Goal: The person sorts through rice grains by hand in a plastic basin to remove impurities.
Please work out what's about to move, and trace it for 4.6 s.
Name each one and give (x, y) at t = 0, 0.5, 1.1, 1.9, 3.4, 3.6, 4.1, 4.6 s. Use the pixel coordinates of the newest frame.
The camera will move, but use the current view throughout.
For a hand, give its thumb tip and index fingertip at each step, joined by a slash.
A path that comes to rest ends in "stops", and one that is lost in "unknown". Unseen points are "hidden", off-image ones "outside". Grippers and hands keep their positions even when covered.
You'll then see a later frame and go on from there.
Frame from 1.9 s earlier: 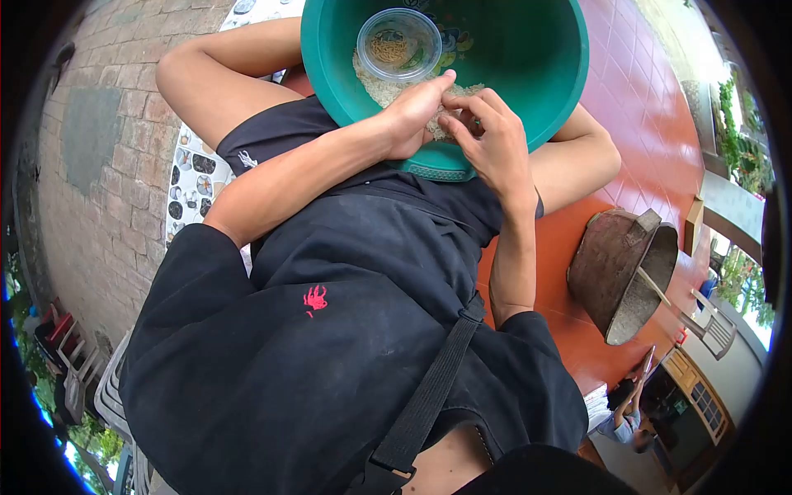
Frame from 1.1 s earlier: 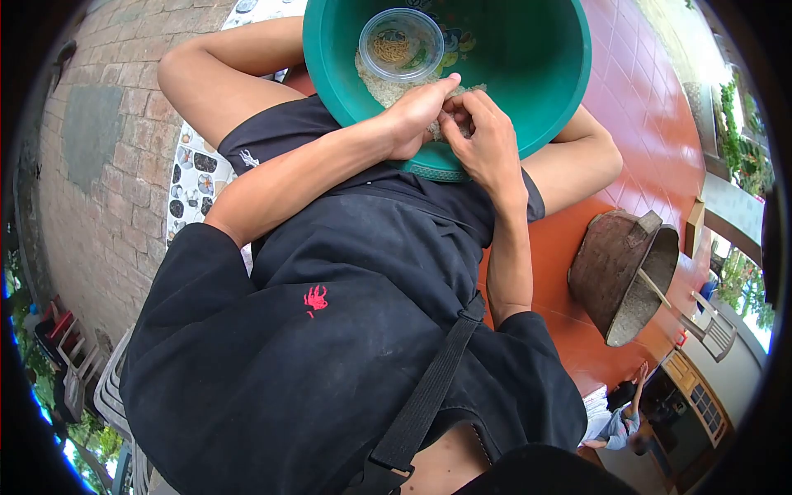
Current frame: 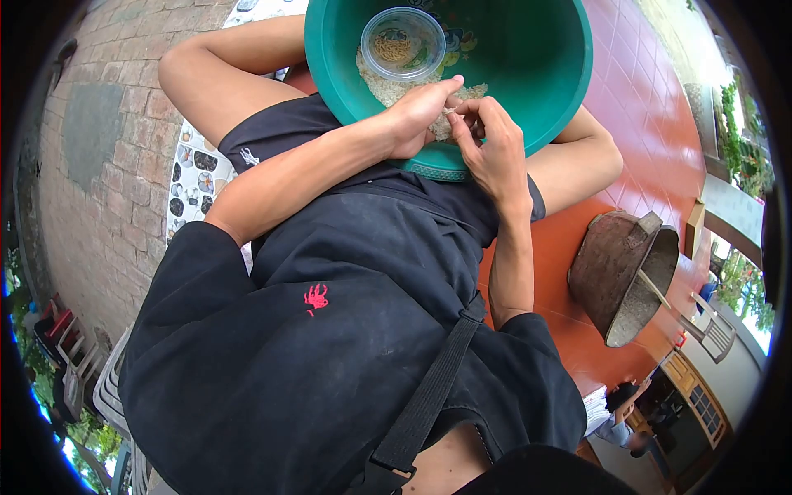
left hand: (457, 80)/(471, 110) (459, 88)/(468, 98) (455, 73)/(467, 102) (455, 76)/(464, 110) (454, 81)/(472, 93) (447, 72)/(465, 101) (452, 73)/(459, 101) (453, 76)/(471, 102)
right hand: (451, 118)/(460, 113) (453, 70)/(444, 48) (445, 125)/(445, 112) (447, 125)/(450, 115) (447, 86)/(450, 80) (448, 121)/(452, 106) (438, 126)/(442, 112) (443, 119)/(447, 114)

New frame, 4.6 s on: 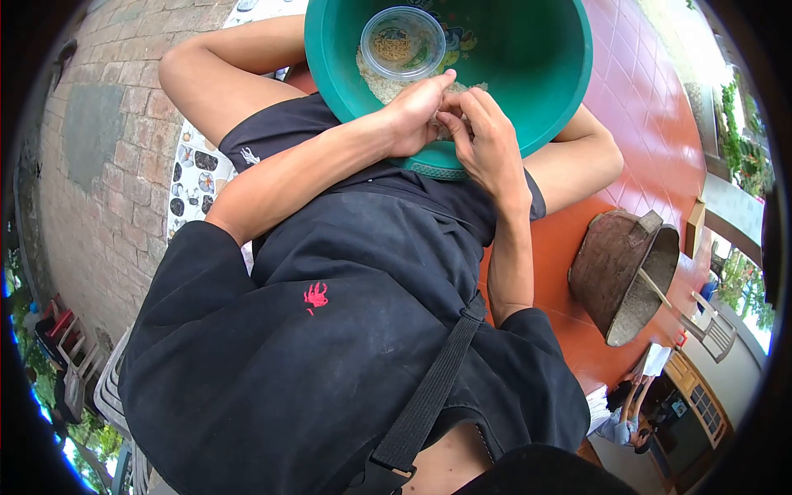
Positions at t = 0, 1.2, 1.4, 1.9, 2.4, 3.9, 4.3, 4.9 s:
right hand: (443, 118)/(447, 112) (478, 107)/(465, 127) (477, 108)/(461, 130) (452, 50)/(438, 60) (486, 71)/(465, 68) (461, 79)/(461, 70) (463, 130)/(474, 123) (462, 128)/(469, 125)

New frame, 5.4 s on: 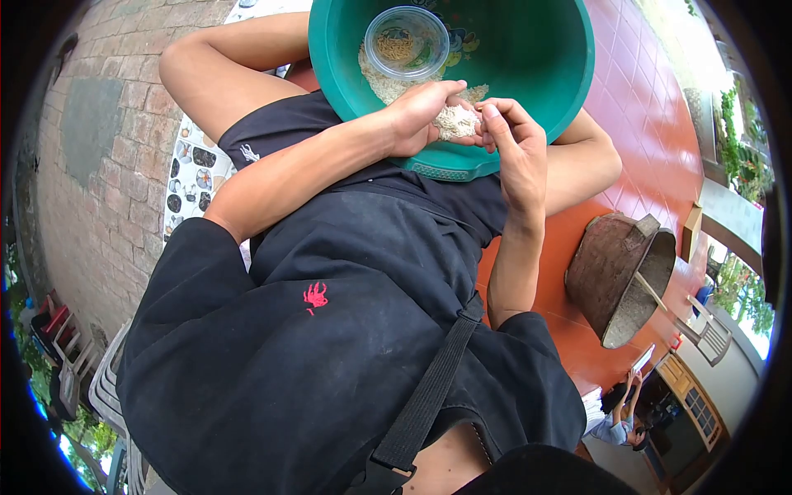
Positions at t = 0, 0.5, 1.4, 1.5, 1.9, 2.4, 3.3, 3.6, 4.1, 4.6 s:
right hand: (488, 105)/(474, 103) (465, 96)/(463, 81) (463, 121)/(467, 123) (464, 109)/(468, 110) (456, 96)/(460, 86) (452, 124)/(452, 114) (449, 136)/(449, 119) (449, 132)/(451, 123) (459, 114)/(459, 105) (461, 114)/(459, 104)

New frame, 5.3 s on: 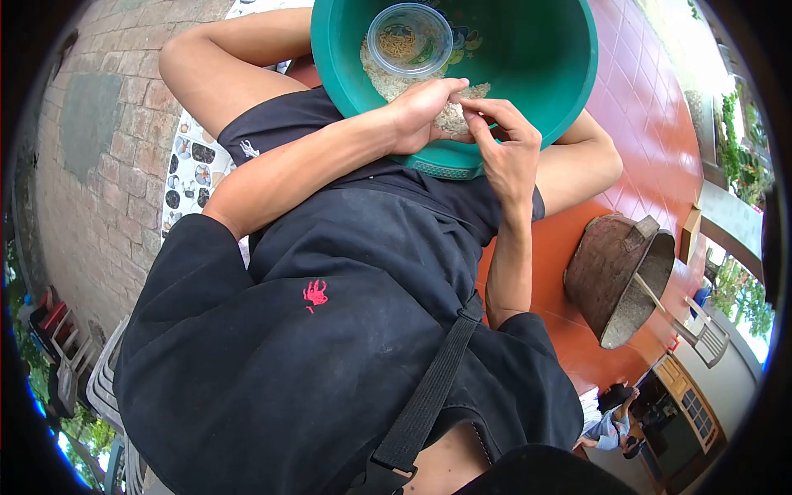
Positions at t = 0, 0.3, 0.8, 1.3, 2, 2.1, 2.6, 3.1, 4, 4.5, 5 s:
right hand: (470, 111)/(466, 98) (474, 109)/(468, 99) (461, 52)/(463, 26) (458, 118)/(459, 104) (451, 115)/(454, 110) (453, 114)/(455, 110) (489, 97)/(484, 91) (465, 112)/(461, 100) (454, 113)/(462, 111) (477, 66)/(477, 53) (465, 120)/(467, 109)

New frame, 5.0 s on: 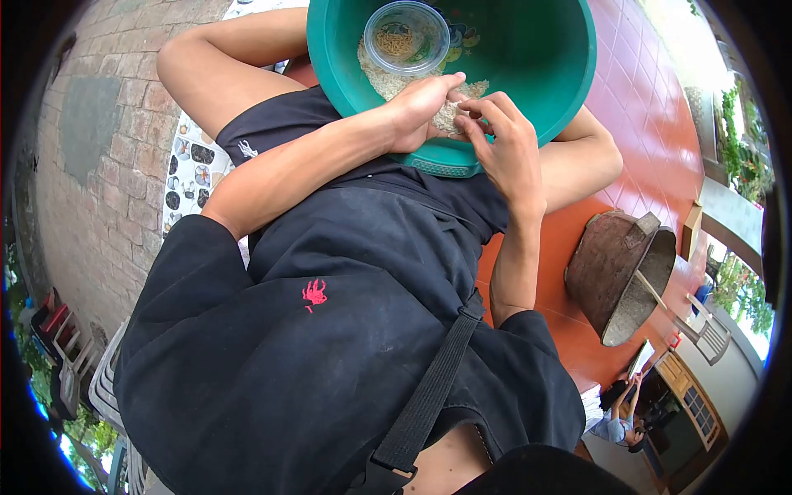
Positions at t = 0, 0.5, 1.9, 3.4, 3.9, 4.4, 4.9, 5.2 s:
right hand: (463, 118)/(465, 107) (454, 119)/(459, 111) (482, 112)/(480, 105) (454, 111)/(460, 105) (475, 109)/(478, 101) (459, 111)/(461, 105) (468, 96)/(462, 82) (473, 109)/(472, 102)

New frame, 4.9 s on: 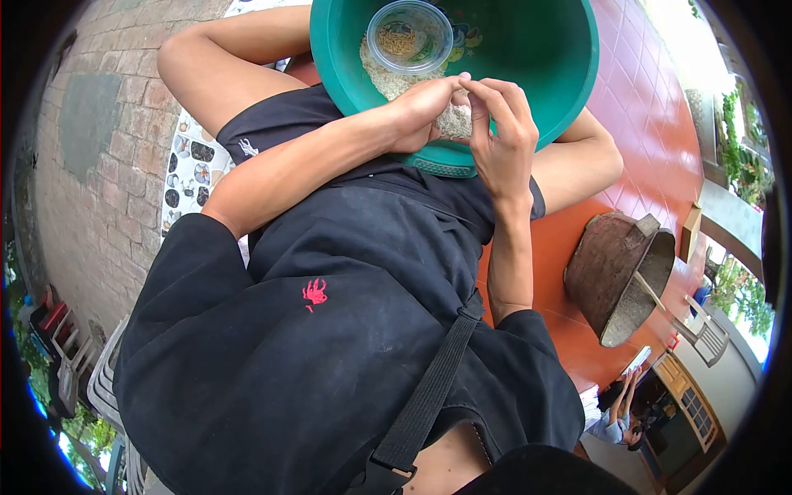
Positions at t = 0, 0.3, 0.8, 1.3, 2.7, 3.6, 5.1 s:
left hand: (465, 82)/(477, 97) (465, 75)/(480, 100) (469, 73)/(483, 88) (465, 77)/(482, 112) stops
right hand: (471, 96)/(465, 82) (476, 109)/(475, 102) (468, 58)/(465, 41) (499, 124)/(498, 112) (494, 121)/(497, 123) (487, 124)/(490, 125) (485, 127)/(484, 122)

